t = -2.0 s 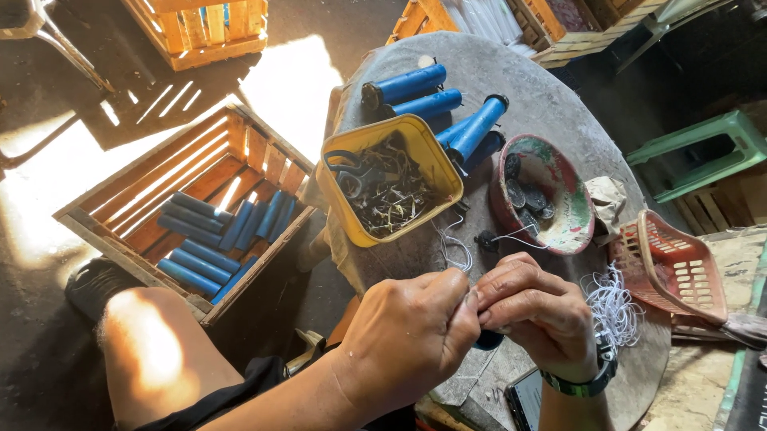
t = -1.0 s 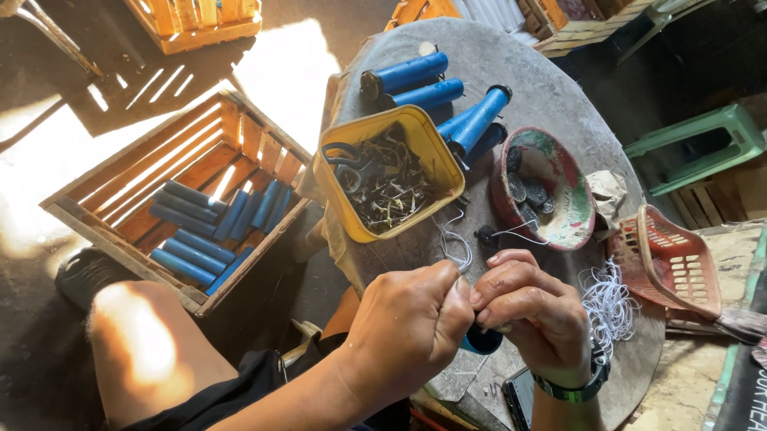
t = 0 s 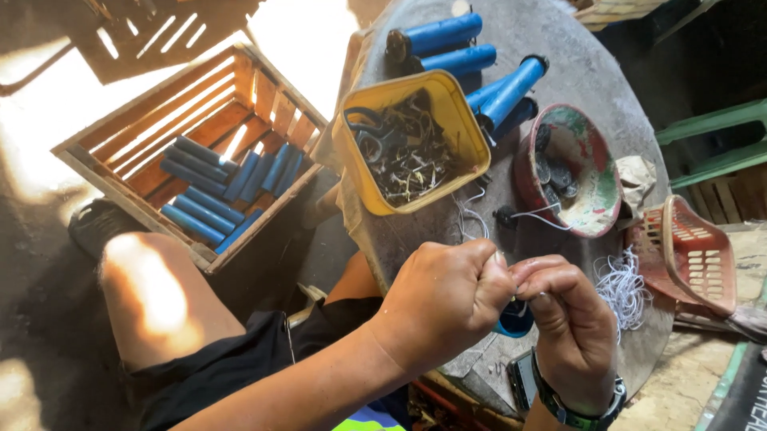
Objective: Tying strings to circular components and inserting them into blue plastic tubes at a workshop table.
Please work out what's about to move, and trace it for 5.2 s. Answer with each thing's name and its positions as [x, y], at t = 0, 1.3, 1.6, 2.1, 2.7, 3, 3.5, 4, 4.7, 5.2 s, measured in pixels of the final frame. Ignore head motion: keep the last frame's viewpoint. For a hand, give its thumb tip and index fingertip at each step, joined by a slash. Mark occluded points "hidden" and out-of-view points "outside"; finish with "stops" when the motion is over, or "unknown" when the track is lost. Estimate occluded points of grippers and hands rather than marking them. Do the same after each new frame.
blue plastic tube: [513, 320] [498, 320] [484, 320] [516, 330] [510, 319] [510, 313] [509, 314] [479, 311] [481, 318] [508, 294]
left hand: [502, 268]/[484, 290] [520, 258]/[503, 293] [531, 271]/[502, 288] [548, 265]/[523, 301] [544, 252]/[518, 292] [549, 249]/[523, 291] [546, 259]/[520, 285] [540, 270]/[514, 283] [538, 267]/[497, 289] [517, 250]/[483, 290]
right hand: [538, 291]/[523, 296] [542, 305]/[529, 304] [546, 306]/[537, 308] [559, 317]/[547, 317] [553, 314]/[554, 316] [559, 304]/[566, 307] [559, 304]/[566, 309] [537, 308]/[547, 313] [542, 327]/[543, 320] [524, 319]/[551, 279]

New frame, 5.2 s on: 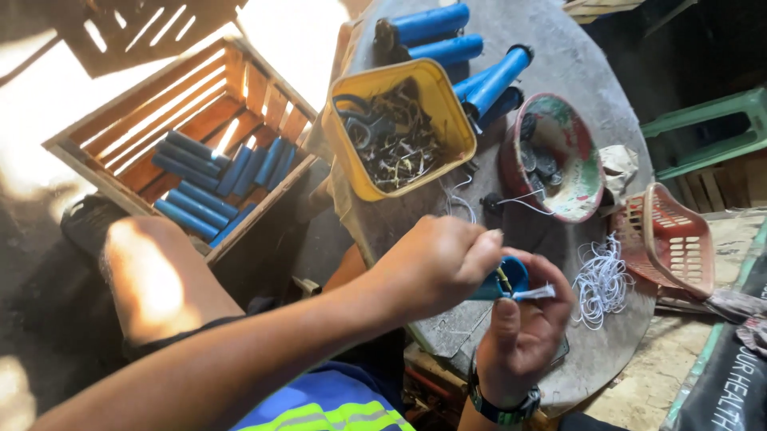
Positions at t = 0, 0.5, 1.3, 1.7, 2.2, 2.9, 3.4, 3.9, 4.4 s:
blue plastic tube: [494, 280] [488, 273] [510, 273] [504, 291] [495, 282] [466, 274] [462, 270] [463, 270] [472, 264]
short metal pin: [502, 278] [498, 278] [491, 278] [485, 296] [467, 296] [461, 308] [459, 307] [454, 309] [464, 305]
left hand: [502, 238]/[471, 277] [491, 292]/[463, 312] [477, 301]/[434, 307] [480, 331]/[440, 329] [467, 339]/[419, 326] [462, 256]/[450, 244] [426, 265]/[415, 263] [451, 274]/[424, 275] [444, 272]/[427, 270]
right hand: [508, 303]/[535, 265] [518, 291]/[492, 256] [528, 314]/[482, 254] [532, 328]/[467, 276] [522, 311]/[487, 246] [446, 323]/[452, 278] [465, 333]/[446, 287] [461, 335]/[436, 290] [473, 331]/[446, 283]

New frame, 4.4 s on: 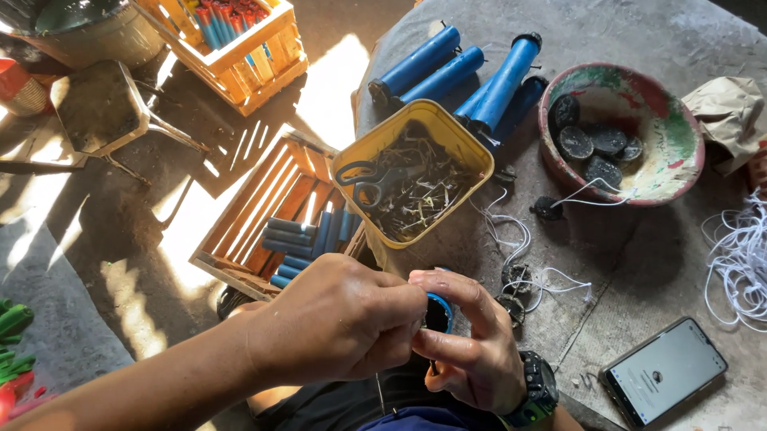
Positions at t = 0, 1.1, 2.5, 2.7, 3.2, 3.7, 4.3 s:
blue plastic tube: [435, 311] [442, 303] [465, 323] [464, 332] [459, 332] [460, 336] [483, 313]
short metal pin: [431, 357] [431, 318] [465, 342] [472, 356] [471, 354] [472, 361] [589, 283]
left hand: [410, 325]/[385, 328] [411, 314]/[421, 285] [453, 375]/[419, 387] [447, 404]/[447, 402] [461, 401]/[443, 397] [465, 409]/[445, 401] [407, 371]/[383, 318]
right hand: [441, 385]/[413, 337] [454, 360]/[428, 343] [462, 363]/[466, 305] [444, 361]/[465, 321] [453, 401]/[459, 324] [442, 354]/[460, 330] [557, 306]/[530, 263]

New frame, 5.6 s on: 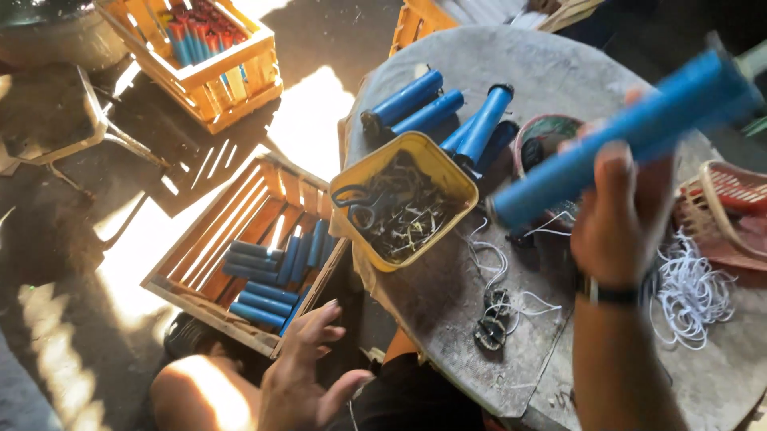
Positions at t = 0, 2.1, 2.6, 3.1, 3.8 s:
blue plastic tube: [617, 141] hidden hidden hidden [452, 111]
blue plastic tube: hidden hidden hidden [190, 321] [467, 344]

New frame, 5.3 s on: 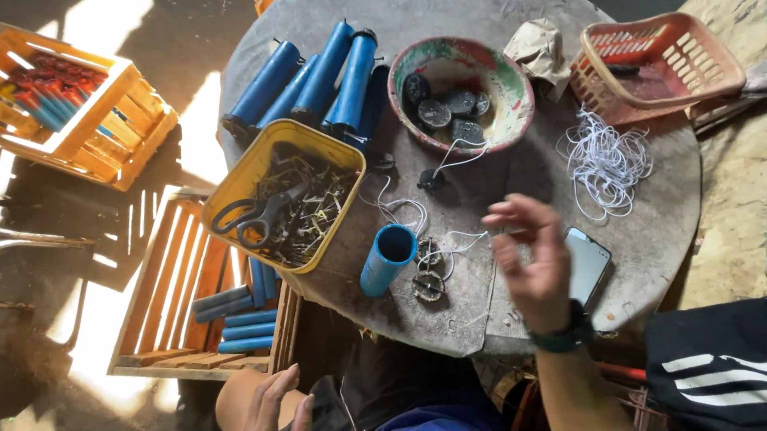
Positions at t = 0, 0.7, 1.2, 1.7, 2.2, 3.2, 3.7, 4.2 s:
dark round cap with white string: [428, 286] [428, 286] [428, 286] [407, 376] [332, 379] [399, 256] [390, 266] [370, 214]
left hand: [308, 392]/[297, 368] [311, 382]/[303, 357] [356, 370]/[348, 335] [445, 373]/[439, 334] [349, 409]/[330, 361] [421, 308]/[400, 217] [421, 319]/[396, 227] [451, 331]/[361, 199]
right hand: [495, 241]/[505, 208] [472, 247]/[469, 217] [484, 251]/[482, 248] [504, 326]/[491, 318] [515, 281]/[501, 278] [386, 308]/[399, 302] [393, 308]/[395, 296] [422, 229]/[430, 230]

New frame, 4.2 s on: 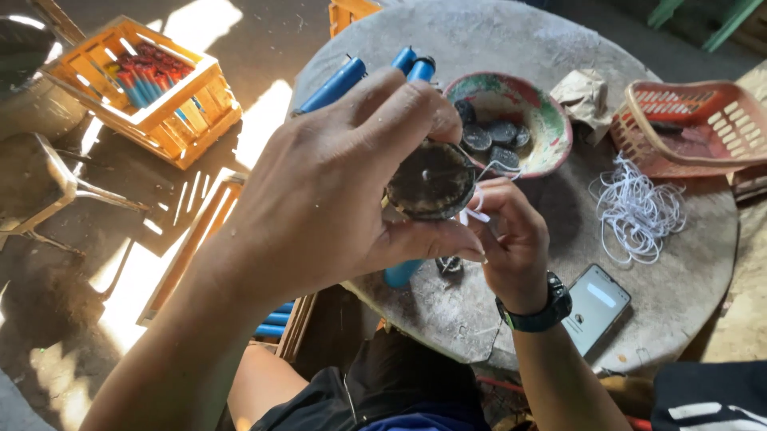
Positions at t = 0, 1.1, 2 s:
blue plastic tube: [401, 271] [472, 245] [476, 244]
dark round cap with white string: [429, 180] [366, 224] [380, 234]
left hand: [489, 251]/[445, 136] [407, 270]/[386, 189] [420, 276]/[407, 206]
right hand: [464, 211]/[470, 214] [408, 268]/[438, 258] [411, 266]/[435, 252]

